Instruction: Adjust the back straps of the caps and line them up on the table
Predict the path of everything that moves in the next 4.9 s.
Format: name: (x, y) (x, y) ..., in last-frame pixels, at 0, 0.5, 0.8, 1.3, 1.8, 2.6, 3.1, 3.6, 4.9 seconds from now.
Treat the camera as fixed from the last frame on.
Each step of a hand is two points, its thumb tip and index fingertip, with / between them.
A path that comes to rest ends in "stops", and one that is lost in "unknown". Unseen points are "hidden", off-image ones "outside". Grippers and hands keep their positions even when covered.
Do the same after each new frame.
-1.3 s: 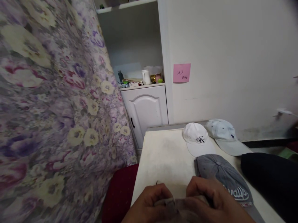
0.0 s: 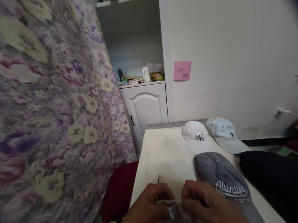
beige cap: (176, 206) (176, 205) (175, 205) (176, 208) (175, 208) (178, 209) (178, 211) (179, 210) (176, 219)
left hand: (174, 217)/(172, 209) (176, 216)/(173, 209) (177, 216)/(174, 210) (172, 215)/(175, 209) (176, 213)/(173, 208) (171, 215)/(172, 210) (176, 214)/(173, 212) (178, 217)/(176, 215) (184, 220)/(174, 222)
right hand: (183, 206)/(188, 212) (182, 209)/(185, 211) (182, 207)/(185, 211) (182, 205)/(185, 209) (181, 207)/(183, 206) (184, 204)/(186, 208) (183, 211)/(192, 219) (185, 214)/outside (185, 222)/outside

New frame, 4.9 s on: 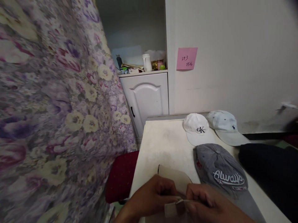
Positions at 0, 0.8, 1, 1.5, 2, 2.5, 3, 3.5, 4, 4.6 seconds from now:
beige cap: (175, 203) (174, 207) (174, 207) (175, 208) (176, 208) (173, 212) (166, 204) (159, 177) (163, 192) (164, 197)
left hand: (183, 204)/(173, 206) (185, 205)/(176, 211) (182, 205)/(177, 215) (172, 212)/(172, 215) (179, 210)/(176, 214) (174, 206)/(171, 211) (163, 186)/(161, 191) (155, 162)/(155, 169) (166, 182)/(162, 189) (166, 182)/(163, 188)
right hand: (184, 206)/(194, 214) (181, 215)/(186, 216) (182, 215)/(188, 216) (187, 208)/(189, 212) (184, 209)/(188, 212) (179, 208)/(184, 209) (180, 185)/(185, 198) (166, 161)/(172, 170) (167, 182)/(173, 186) (167, 188)/(173, 189)

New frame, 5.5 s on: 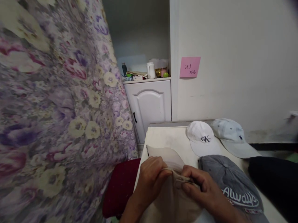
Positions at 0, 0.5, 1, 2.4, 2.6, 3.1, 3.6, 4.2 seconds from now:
beige cap: (173, 193) (166, 206) (169, 207) (165, 211) (164, 210) (163, 212) stops
left hand: (169, 168)/(163, 178) (164, 186)/(161, 190) (160, 184)/(161, 194) (169, 195)/(170, 194) (168, 193)/(167, 193) (168, 192)/(166, 193) (167, 191)/(165, 192) (165, 188)/(163, 191)
right hand: (180, 185)/(186, 191) (171, 193)/(178, 197) (174, 193)/(178, 196) (167, 194)/(175, 198) (166, 196)/(171, 195) (171, 192)/(169, 192) (170, 190)/(171, 196) (171, 187)/(172, 191)

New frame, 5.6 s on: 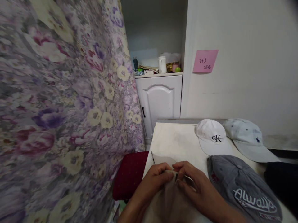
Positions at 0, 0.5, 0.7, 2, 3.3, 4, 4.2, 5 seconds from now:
right hand: (181, 183)/(181, 185) (181, 180)/(183, 183) (182, 180)/(183, 182) (181, 177)/(182, 182) (176, 174)/(179, 178) (176, 179)/(178, 177) (177, 181)/(179, 176) (178, 179)/(182, 177)

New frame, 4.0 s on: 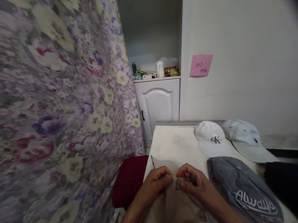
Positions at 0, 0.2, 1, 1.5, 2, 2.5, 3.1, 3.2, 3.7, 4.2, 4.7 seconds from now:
beige cap: (174, 199) (174, 199) (176, 199) (179, 197) (182, 196) (182, 201) (181, 199) (181, 198) (181, 198) (180, 200) (179, 202)
left hand: (174, 179)/(171, 183) (173, 177)/(170, 182) (176, 177)/(174, 182) (176, 178)/(175, 179) (178, 188)/(183, 187) (178, 194)/(176, 191) (180, 193)/(178, 185) (179, 195)/(180, 186) (178, 195)/(179, 189) (179, 196)/(179, 189) (173, 187)/(176, 185)
right hand: (177, 183)/(179, 180) (178, 184)/(180, 180) (179, 183)/(183, 181) (182, 182)/(182, 178) (182, 186)/(182, 179) (181, 192)/(181, 184) (180, 189)/(183, 184) (179, 188)/(184, 185) (181, 189)/(184, 185) (186, 189)/(184, 186) (184, 187)/(184, 185)

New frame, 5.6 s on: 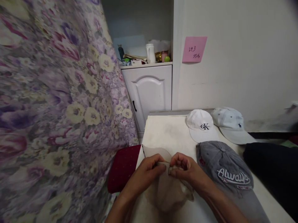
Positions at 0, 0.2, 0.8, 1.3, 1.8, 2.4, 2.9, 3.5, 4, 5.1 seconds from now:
left hand: (167, 167)/(165, 171) (168, 166)/(166, 171) (169, 165)/(166, 169) (168, 166)/(165, 169) (168, 164)/(165, 169) (167, 162)/(163, 167) (168, 163)/(164, 167) (168, 164)/(163, 169) (167, 163)/(162, 168) (174, 166)/(167, 177)
right hand: (170, 174)/(173, 167) (168, 173)/(173, 168) (170, 172)/(174, 168) (171, 171)/(175, 167) (168, 169)/(174, 165) (170, 174)/(170, 164) (168, 168)/(171, 165) (168, 174)/(171, 168) (168, 174)/(170, 168) (175, 172)/(176, 173)

